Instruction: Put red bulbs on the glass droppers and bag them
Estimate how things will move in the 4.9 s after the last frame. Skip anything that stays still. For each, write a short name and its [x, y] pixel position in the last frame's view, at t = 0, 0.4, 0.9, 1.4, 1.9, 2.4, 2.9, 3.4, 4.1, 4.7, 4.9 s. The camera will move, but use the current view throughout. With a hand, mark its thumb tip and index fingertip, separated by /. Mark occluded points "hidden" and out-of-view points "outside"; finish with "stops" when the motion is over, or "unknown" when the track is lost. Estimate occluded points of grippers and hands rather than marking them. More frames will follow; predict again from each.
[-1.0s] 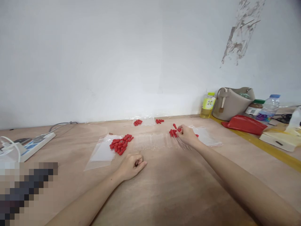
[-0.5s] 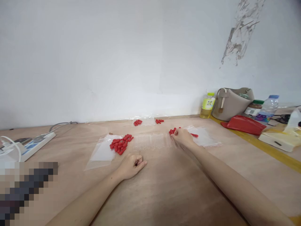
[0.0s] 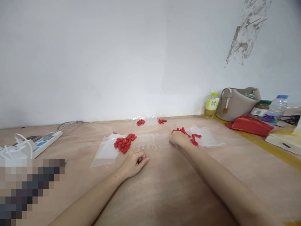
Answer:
red rubber bulb: hidden hidden [146, 153] [152, 153] [153, 155] [152, 155] [154, 160] [152, 160] [172, 133] stops
clear glass dropper tube: hidden [168, 145] [164, 149] [162, 152] [162, 154] [161, 157] [162, 160] [161, 159] [174, 140] hidden hidden
left hand: [146, 157]/[142, 162] [133, 138]/[132, 139] [144, 152]/[144, 153] [152, 154]/[153, 156] [155, 157]/[156, 155] [153, 156]/[155, 156] [155, 161]/[156, 163] [153, 160]/[155, 161] [150, 160]/[150, 158] [144, 151]/[144, 151] [133, 137]/[132, 138]
right hand: [173, 139]/[173, 138] [170, 148]/[170, 150] [168, 153]/[161, 147] [166, 155]/[161, 152] [166, 157]/[159, 154] [163, 159]/[157, 160] [163, 160]/[160, 163] [163, 160]/[163, 162] [171, 134]/[173, 137] [170, 138]/[170, 138] [171, 137]/[171, 139]

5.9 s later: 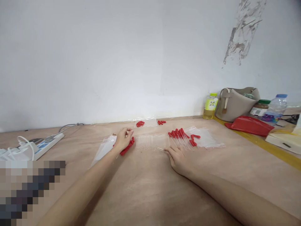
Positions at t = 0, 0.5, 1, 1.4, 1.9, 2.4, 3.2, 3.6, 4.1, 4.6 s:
red rubber bulb: [128, 132] [146, 154] [148, 157] [149, 161] [150, 164] [156, 142] [171, 132] [170, 132] hidden hidden
clear glass dropper tube: [164, 150] [163, 151] [158, 157] [159, 160] [160, 163] [165, 147] hidden hidden hidden hidden
clear glass dropper tube: hidden hidden hidden hidden hidden hidden hidden hidden [165, 141] [160, 152]
left hand: [133, 132]/[133, 133] [149, 157]/[147, 152] [150, 158]/[152, 158] [152, 162]/[153, 164] [153, 165]/[154, 167] [147, 160]/[146, 150] [147, 160]/[148, 160] [140, 148]/[140, 148] [135, 137]/[132, 136] [143, 150]/[145, 148]
right hand: [169, 152]/[164, 151] [167, 153]/[165, 154] [161, 158]/[158, 158] [160, 160]/[157, 161] [159, 162]/[158, 165] [166, 148]/[166, 152] [170, 137]/[173, 140] [170, 139]/[170, 141] [170, 144]/[166, 142] [165, 155]/[163, 156]

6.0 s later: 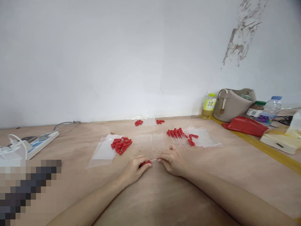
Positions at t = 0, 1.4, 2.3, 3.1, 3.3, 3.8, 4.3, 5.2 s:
red rubber bulb: [147, 162] [176, 132] hidden hidden hidden hidden hidden hidden
clear glass dropper tube: [157, 159] [179, 139] hidden hidden hidden hidden hidden hidden
red rubber bulb: [195, 136] [195, 136] [193, 131] [175, 140] [169, 143] [168, 146] [160, 154] [159, 160]
clear glass dropper tube: hidden hidden hidden hidden hidden hidden [145, 156] [150, 161]
left hand: [151, 163]/[150, 167] [147, 161]/[149, 161] [147, 161]/[148, 163] [152, 140]/[149, 140] [152, 139]/[148, 139] [153, 136]/[150, 137] [142, 158]/[146, 158] [146, 163]/[149, 166]
right hand: [160, 159]/[158, 162] [176, 135]/[178, 139] [192, 132]/[191, 131] [180, 133]/[177, 130] [171, 144]/[166, 141] [169, 147]/[165, 147] [160, 157]/[156, 154] [158, 162]/[155, 162]

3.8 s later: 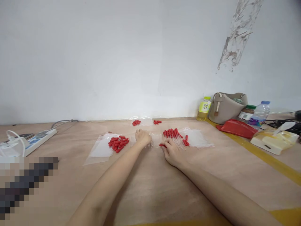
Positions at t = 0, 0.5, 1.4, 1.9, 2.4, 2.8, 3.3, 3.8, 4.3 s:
red rubber bulb: [163, 145] [155, 152] [154, 158] [154, 161] [154, 152] [175, 125] [176, 128] hidden hidden
clear glass dropper tube: hidden [141, 155] [145, 160] [145, 162] [145, 157] [174, 137] [178, 138] hidden hidden
red rubber bulb: [186, 137] [186, 137] [186, 137] [186, 137] [186, 137] [187, 137] [187, 136] [187, 136] [170, 131]
left hand: [150, 136]/[147, 136] [138, 156]/[141, 156] [141, 161]/[144, 164] [141, 164]/[148, 163] [144, 161]/[147, 158] [137, 153]/[140, 150] [140, 157]/[142, 157] [148, 139]/[146, 140] [146, 136]/[146, 140]
right hand: [164, 147]/[160, 146] [155, 155]/[152, 153] [153, 160]/[151, 160] [152, 164]/[149, 164] [151, 156]/[150, 152] [173, 124]/[173, 123] [176, 127]/[177, 127] [185, 136]/[187, 136] [168, 131]/[169, 131]

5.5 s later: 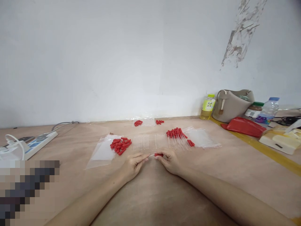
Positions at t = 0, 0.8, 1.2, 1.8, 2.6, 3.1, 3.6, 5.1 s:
red rubber bulb: [159, 154] [157, 161] [164, 143] [176, 127] hidden hidden hidden hidden
clear glass dropper tube: [148, 156] [148, 162] [154, 151] [178, 137] hidden hidden hidden hidden
red rubber bulb: [190, 143] [190, 143] [190, 143] [190, 143] [190, 143] [192, 143] hidden [157, 161]
clear glass dropper tube: hidden hidden hidden hidden hidden hidden [149, 137] [148, 162]
left hand: [146, 159]/[152, 155] [149, 164]/[155, 162] [144, 154]/[147, 147] [147, 158]/[149, 160] [153, 140]/[150, 141] [159, 139]/[156, 137] [150, 139]/[151, 141] [147, 163]/[153, 162]
right hand: [157, 157]/[153, 156] [156, 163]/[151, 163] [161, 144]/[160, 140] [174, 127]/[175, 127] [190, 133]/[192, 136] [191, 141]/[195, 143] unknown

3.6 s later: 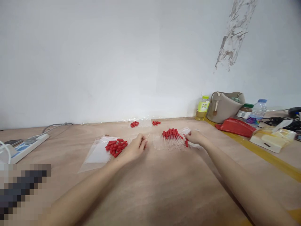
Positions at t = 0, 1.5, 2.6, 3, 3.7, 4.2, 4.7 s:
red rubber bulb: hidden [153, 163] [169, 126] [165, 128] hidden hidden hidden
clear glass dropper tube: [145, 138] [144, 164] [169, 139] [168, 139] hidden hidden hidden
red rubber bulb: hidden hidden hidden hidden hidden [178, 134] [167, 147]
left hand: [146, 140]/[147, 142] [143, 165]/[149, 164] [158, 146]/[161, 143] [162, 142]/[163, 140] [149, 145]/[151, 143] [161, 141]/[156, 140] [158, 138]/[155, 139]

